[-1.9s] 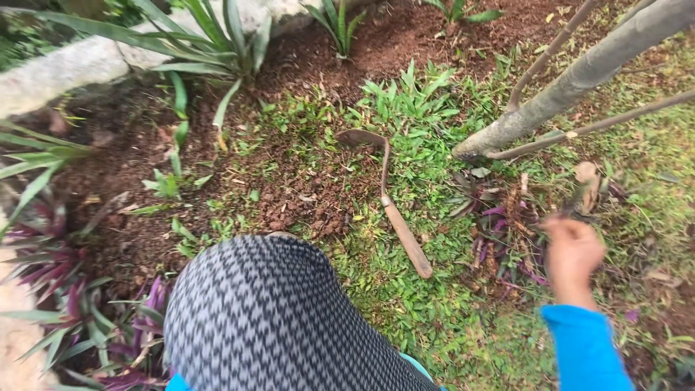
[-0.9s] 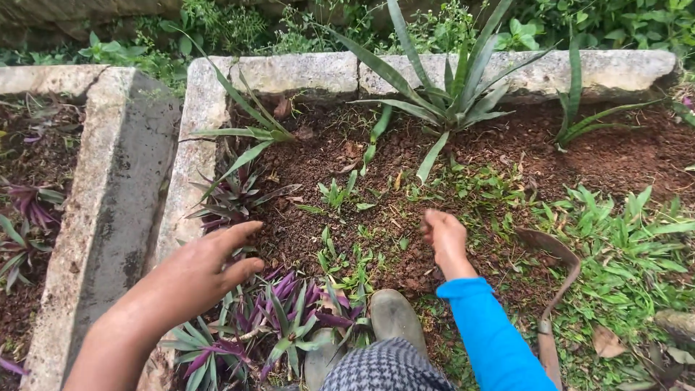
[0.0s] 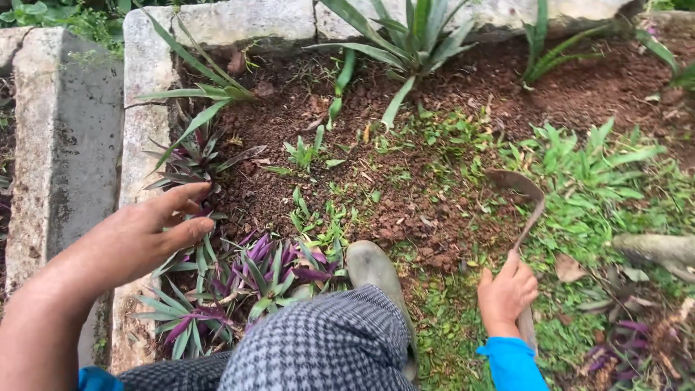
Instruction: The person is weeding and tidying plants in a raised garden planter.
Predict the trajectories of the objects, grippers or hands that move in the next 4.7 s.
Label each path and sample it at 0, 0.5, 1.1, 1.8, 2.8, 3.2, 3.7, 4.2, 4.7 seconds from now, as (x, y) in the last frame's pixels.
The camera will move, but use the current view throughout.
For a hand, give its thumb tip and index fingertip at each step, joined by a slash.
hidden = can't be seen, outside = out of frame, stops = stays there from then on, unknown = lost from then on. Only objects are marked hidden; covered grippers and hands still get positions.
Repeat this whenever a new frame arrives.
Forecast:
curved hand hoe with wooden handle: (517, 248) (517, 279) (505, 331) stops
left hand: (217, 225)/(205, 187) (386, 226)/(382, 169) (452, 199)/(434, 160) (491, 178)/(473, 147) (475, 159)/(451, 129) (474, 158)/(447, 127) (525, 177)/(509, 135) (412, 184)/(398, 156) (419, 182)/(399, 159)
right hand: (485, 273)/(508, 257) (518, 308)/(528, 301) (433, 276)/(442, 252) (387, 231)/(410, 211) (584, 90)/(573, 88) (564, 121)/(562, 119) (516, 207)/(520, 196) (538, 112)/(563, 93) (539, 112)/(537, 100)

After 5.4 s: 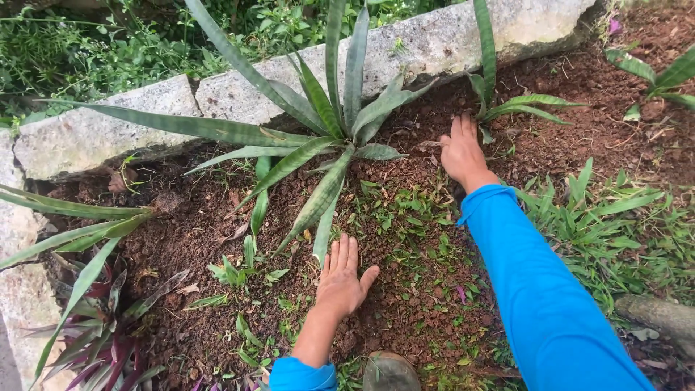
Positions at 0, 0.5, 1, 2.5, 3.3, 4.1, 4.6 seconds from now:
left hand: (376, 266)/(350, 235) (368, 278)/(354, 244) (319, 312)/(295, 284) (327, 275)/(320, 246) (356, 294)/(361, 284) (182, 307)/(165, 305) (126, 390)/(128, 372)
right hand: (446, 135)/(458, 114) (440, 240)/(438, 230) (344, 291)/(354, 248) (387, 266)/(393, 243) (379, 279)/(380, 256) (360, 305)/(357, 296) (429, 340)/(427, 324)

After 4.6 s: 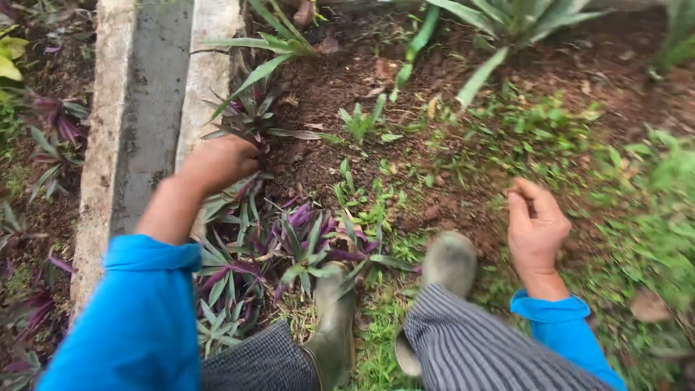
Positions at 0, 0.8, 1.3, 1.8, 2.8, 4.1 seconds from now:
curved hand hoe with wooden handle: hidden hidden hidden (580, 80) (338, 182) (406, 213)
bunch of purple and green plants: (299, 241) (299, 241) (299, 241) (299, 241) (307, 254) (312, 236)
dry brown leaves: hidden hidden hidden hidden (301, 152) (319, 131)
left hand: (254, 161)/(254, 153) (219, 202)/(220, 157) (305, 229)/(303, 213) (318, 249)/(304, 225) (290, 284)/(274, 252) (321, 148)/(318, 146)
right hand: (516, 195)/(520, 182) (692, 342)/outside unknown

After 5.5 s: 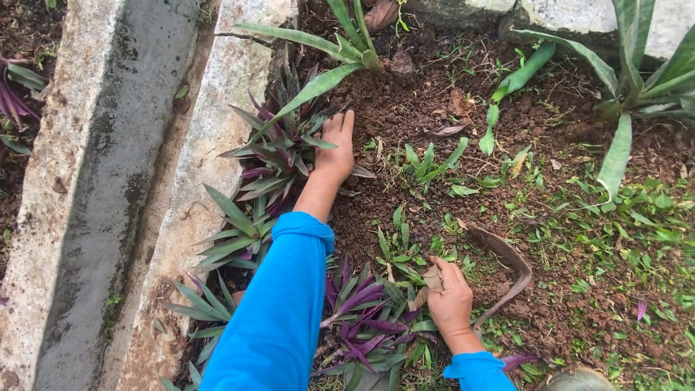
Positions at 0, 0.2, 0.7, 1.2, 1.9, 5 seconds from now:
bunch of purple and green plants: (361, 317) (361, 317) (361, 317) (361, 317) (361, 317) (307, 269)
dry brown leaves: (429, 283) (430, 282) (443, 275) (440, 250) (437, 257) outside
left hand: (339, 147)/(347, 108) (354, 136)/(362, 120) (430, 183)/(439, 176) (423, 266)/(430, 248) (348, 166)/(338, 163) (336, 314)/(320, 295)
right hand: (433, 283)/(435, 258) (436, 281)/(435, 256) (440, 271)/(438, 258) (432, 253)/(423, 228) (425, 251)/(427, 239) outside

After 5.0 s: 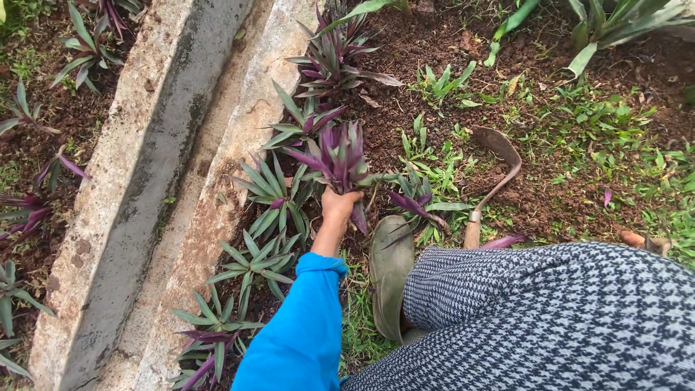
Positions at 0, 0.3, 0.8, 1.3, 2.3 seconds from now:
bunch of purple and green plants: (340, 163) (380, 105) (514, 52) outside outside
dry brown leaves: (655, 245) (637, 228) (594, 161) outside outside
left hand: (361, 194)/(349, 182) (402, 149)/(394, 130) (509, 118)/(482, 84) outside outside
right hand: (660, 256)/(665, 242) (597, 227)/(604, 212) (567, 155)/(576, 148) outside outside

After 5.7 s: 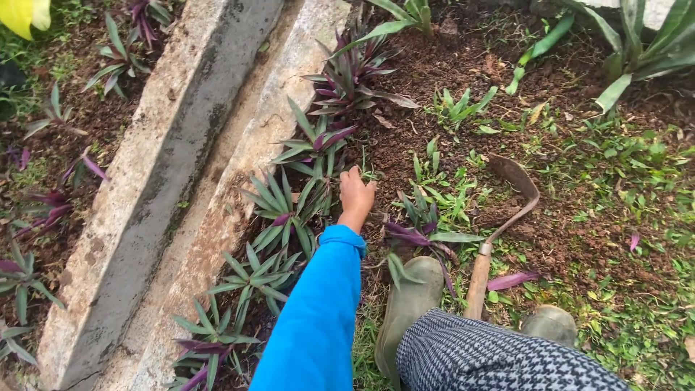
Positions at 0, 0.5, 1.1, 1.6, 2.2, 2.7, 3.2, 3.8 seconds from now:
small purple and green sprig: (418, 232) (418, 232) (446, 237) (424, 244) stops
left hand: (371, 181)/(360, 167) (437, 225)/(425, 209) (429, 225)/(433, 211) (404, 227)/(411, 203) (411, 206)/(421, 172) (409, 207)/(420, 175) stops

